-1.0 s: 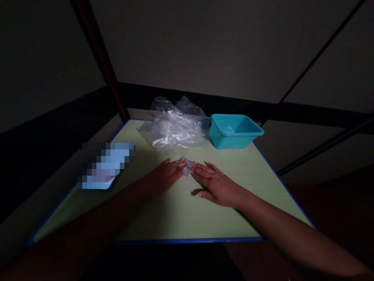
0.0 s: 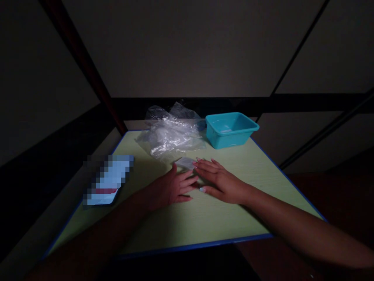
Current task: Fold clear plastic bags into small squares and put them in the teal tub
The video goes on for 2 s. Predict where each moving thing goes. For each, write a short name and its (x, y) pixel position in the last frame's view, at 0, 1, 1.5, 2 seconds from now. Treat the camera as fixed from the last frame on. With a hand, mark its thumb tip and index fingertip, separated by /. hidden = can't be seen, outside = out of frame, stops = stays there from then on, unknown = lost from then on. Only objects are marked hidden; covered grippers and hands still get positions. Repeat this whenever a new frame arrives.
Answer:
small folded clear plastic bag: (186, 164) (188, 172) (192, 177) (219, 144)
right hand: (200, 190)/(192, 169) (201, 173)/(195, 169) (199, 178)/(197, 182) (227, 140)/(226, 151)

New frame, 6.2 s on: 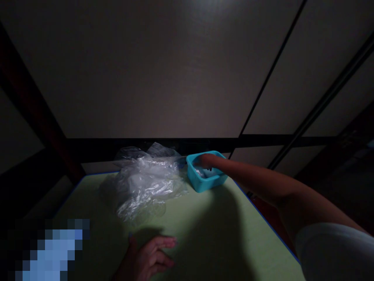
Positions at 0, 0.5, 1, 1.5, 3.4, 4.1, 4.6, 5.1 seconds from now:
unfolded clear plastic bag: hidden hidden hidden (150, 177) (177, 223) (195, 238) (207, 249) (185, 244)
left hand: (147, 228)/(172, 243) (139, 226)/(170, 250) (142, 227)/(173, 247) (127, 216)/(158, 234) (146, 211)/(154, 195) (193, 208)/(200, 216) (192, 232)/(190, 222) unknown
right hand: (194, 166)/(196, 163) (200, 176)/(199, 174) (197, 167)/(200, 170) (157, 168)/(159, 163) (198, 202)/(193, 196) (199, 201)/(193, 193) unknown

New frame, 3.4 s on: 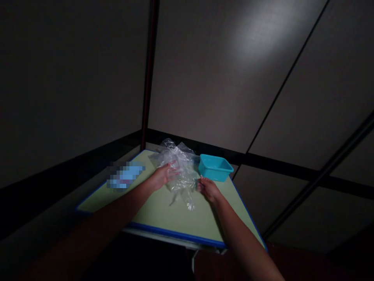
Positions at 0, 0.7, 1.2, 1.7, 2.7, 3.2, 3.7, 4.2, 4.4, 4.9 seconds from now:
unfolded clear plastic bag: (183, 181) (191, 190) (196, 199) (185, 196) (178, 178) (176, 197) (176, 204) (181, 206) stops
left hand: (172, 163)/(176, 161) (194, 168)/(197, 176) (190, 182)/(191, 181) unknown

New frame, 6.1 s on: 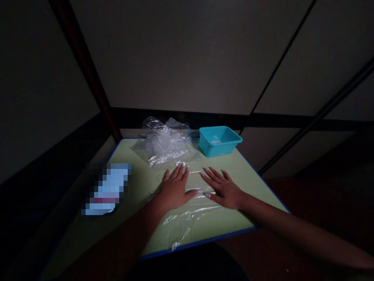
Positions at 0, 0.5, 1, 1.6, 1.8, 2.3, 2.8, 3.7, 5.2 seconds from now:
unfolded clear plastic bag: (186, 203) (188, 200) (187, 199) (191, 197) (187, 197) (194, 202) (190, 199) (189, 200) (187, 201)
left hand: (197, 191)/(189, 169) (204, 205)/(197, 175) (201, 196)/(194, 171) (196, 184)/(198, 171) (192, 178)/(193, 166) (190, 192)/(190, 172) (197, 208)/(195, 179) (191, 207)/(185, 173) (177, 165)/(182, 172)
right hand: (206, 196)/(201, 175) (209, 191)/(206, 170) (208, 191)/(206, 170) (205, 207)/(195, 182) (208, 213)/(197, 184) (207, 206)/(198, 178) (196, 191)/(190, 171) (193, 190)/(186, 173) (211, 239)/(190, 229)

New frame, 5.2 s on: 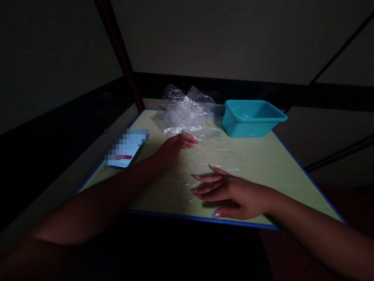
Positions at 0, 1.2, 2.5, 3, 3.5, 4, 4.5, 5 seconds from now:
unfolded clear plastic bag: (196, 173) (202, 164) (204, 167) (199, 164) (199, 167) (200, 168) (199, 165) (205, 167)
left hand: (189, 132)/(195, 144) (197, 167)/(191, 169) (200, 175)/(215, 167) (198, 171)/(201, 148) (193, 149)/(192, 135) (195, 168)/(200, 147) (195, 160)/(201, 140) (198, 181)/(207, 152)
right hand: (216, 218)/(194, 201) (219, 190)/(223, 188) (223, 188)/(228, 190) (214, 184)/(204, 163) (213, 204)/(196, 174) (211, 225)/(192, 186) (210, 219)/(189, 182) (219, 159)/(214, 140)

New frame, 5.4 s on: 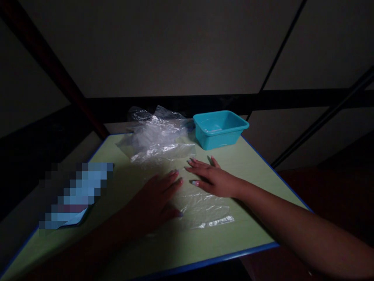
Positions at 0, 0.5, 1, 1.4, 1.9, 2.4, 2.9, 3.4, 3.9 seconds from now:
unfolded clear plastic bag: (184, 198) (180, 208) (177, 208) (177, 207) (178, 209) (180, 212) stops
left hand: (178, 211)/(182, 181) (170, 185)/(176, 175) (166, 174)/(169, 167) (164, 171)/(167, 164) (168, 177)/(171, 176) (173, 191)/(177, 189) (175, 195)/(181, 194) (176, 199)/(182, 196) (178, 204)/(183, 202)
right hand: (194, 184)/(185, 169) (198, 189)/(178, 180) (199, 190)/(177, 182) (195, 200)/(182, 189) (195, 182)/(194, 187) (197, 179)/(201, 184) (208, 177)/(206, 180) (211, 177)/(212, 177) (207, 178)/(213, 183)

